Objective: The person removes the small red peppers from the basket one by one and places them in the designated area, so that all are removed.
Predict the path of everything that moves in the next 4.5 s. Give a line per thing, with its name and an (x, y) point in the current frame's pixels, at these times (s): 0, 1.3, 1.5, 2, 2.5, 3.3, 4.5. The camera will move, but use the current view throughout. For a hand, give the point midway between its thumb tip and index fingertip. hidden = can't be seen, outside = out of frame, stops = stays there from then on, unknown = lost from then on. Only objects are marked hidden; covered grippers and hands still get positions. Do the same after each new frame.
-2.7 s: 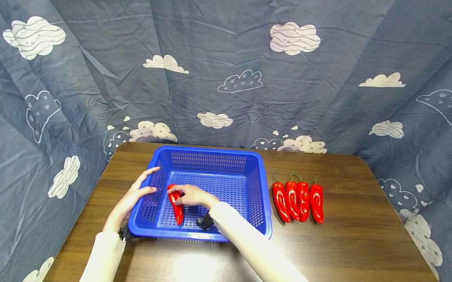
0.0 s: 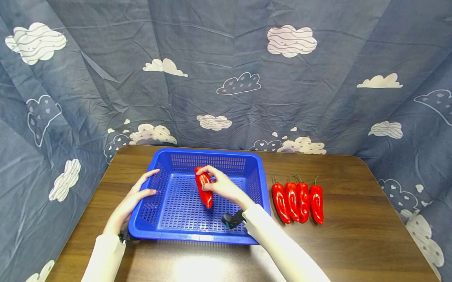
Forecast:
small red pepper: (204, 187) (233, 182) (237, 182) (249, 180) (262, 181) (280, 185) (314, 194)
right hand: (207, 181) (235, 174) (240, 174) (252, 173) (265, 173) (285, 177) (318, 185)

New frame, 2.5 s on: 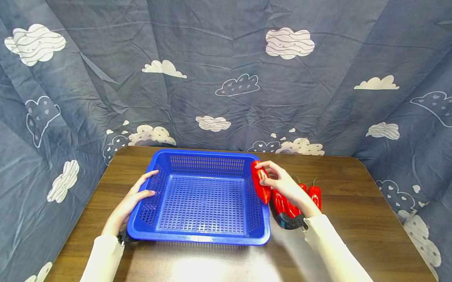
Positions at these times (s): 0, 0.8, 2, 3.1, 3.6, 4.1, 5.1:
small red pepper: (261, 182) (279, 185) (313, 195) (329, 203) (329, 205) stops
right hand: (264, 174) (284, 177) (316, 186) (331, 193) (331, 196) (334, 197) (340, 195)

